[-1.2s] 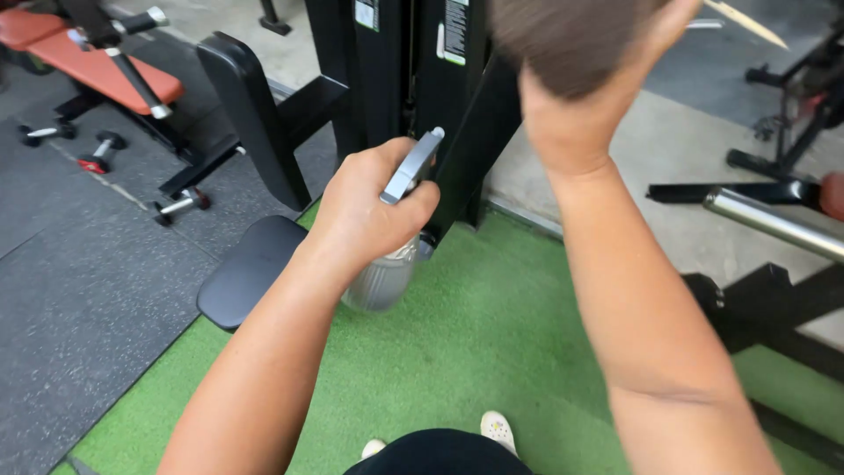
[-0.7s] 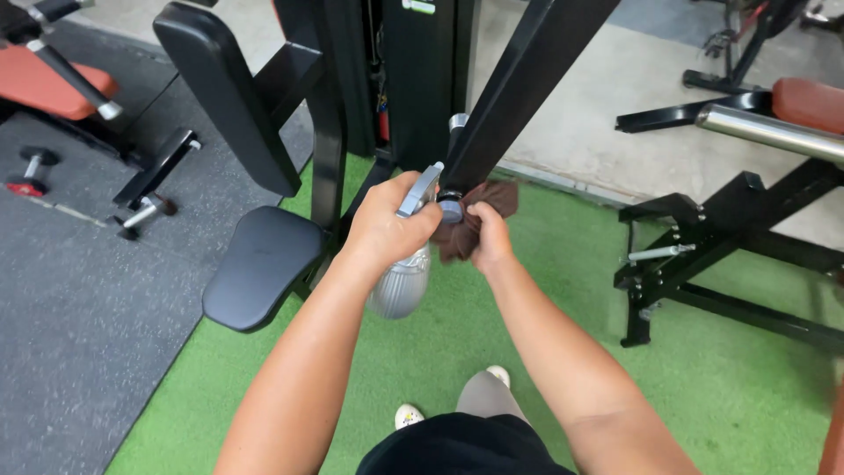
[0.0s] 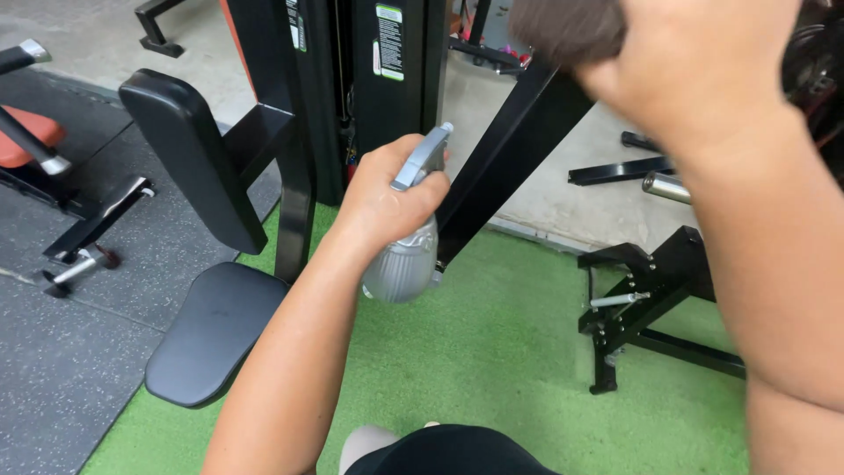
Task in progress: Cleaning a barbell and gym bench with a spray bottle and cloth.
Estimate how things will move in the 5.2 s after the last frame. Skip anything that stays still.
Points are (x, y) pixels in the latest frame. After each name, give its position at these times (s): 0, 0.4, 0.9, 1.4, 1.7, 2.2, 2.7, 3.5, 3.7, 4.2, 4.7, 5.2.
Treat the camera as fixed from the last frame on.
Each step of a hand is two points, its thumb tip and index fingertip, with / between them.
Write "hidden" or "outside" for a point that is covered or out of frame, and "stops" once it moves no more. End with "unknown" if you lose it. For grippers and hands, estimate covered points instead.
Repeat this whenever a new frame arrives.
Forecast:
grey ribbed spray bottle: (405, 235) (411, 229) (381, 242) (378, 234) (386, 248) (427, 293) (416, 280) (441, 231) (479, 223) (498, 220) (417, 200) (356, 251)
brown cloth: (482, 248) (494, 235) (530, 186) (493, 240) (500, 215) (511, 207) (509, 217) (516, 216) (601, 189) (596, 230) (721, 105) (461, 273)
left hand: (437, 178)/(439, 163) (452, 185)/(454, 177) (429, 213)/(434, 211) (414, 202)/(424, 200) (421, 221)/(431, 219) (459, 274)/(472, 269) (453, 265)/(463, 259) (486, 200)/(496, 198) (528, 191)/(539, 188) (570, 186)/(594, 179) (468, 159)/(490, 149) (387, 224)/(397, 224)

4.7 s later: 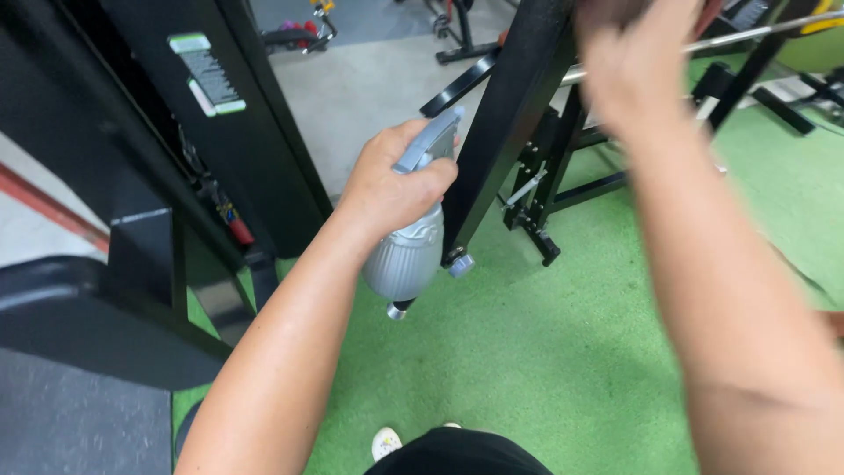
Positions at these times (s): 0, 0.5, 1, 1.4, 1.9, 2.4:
grey ribbed spray bottle: (409, 232) (334, 317) (321, 360) (273, 402) (162, 340) (146, 274)
brown cloth: (626, 13) (421, 265) (352, 298) (300, 348) (181, 276) (67, 208)
left hand: (445, 164)/(453, 142) (349, 270)/(352, 263) (327, 322)/(321, 309) (268, 359)/(265, 347) (156, 312)/(149, 293) (134, 255)/(127, 245)
right hand: outside (418, 285)/(419, 266) (338, 317)/(333, 309) (276, 357)/(274, 361) (191, 264)/(183, 244) (76, 222)/(59, 203)

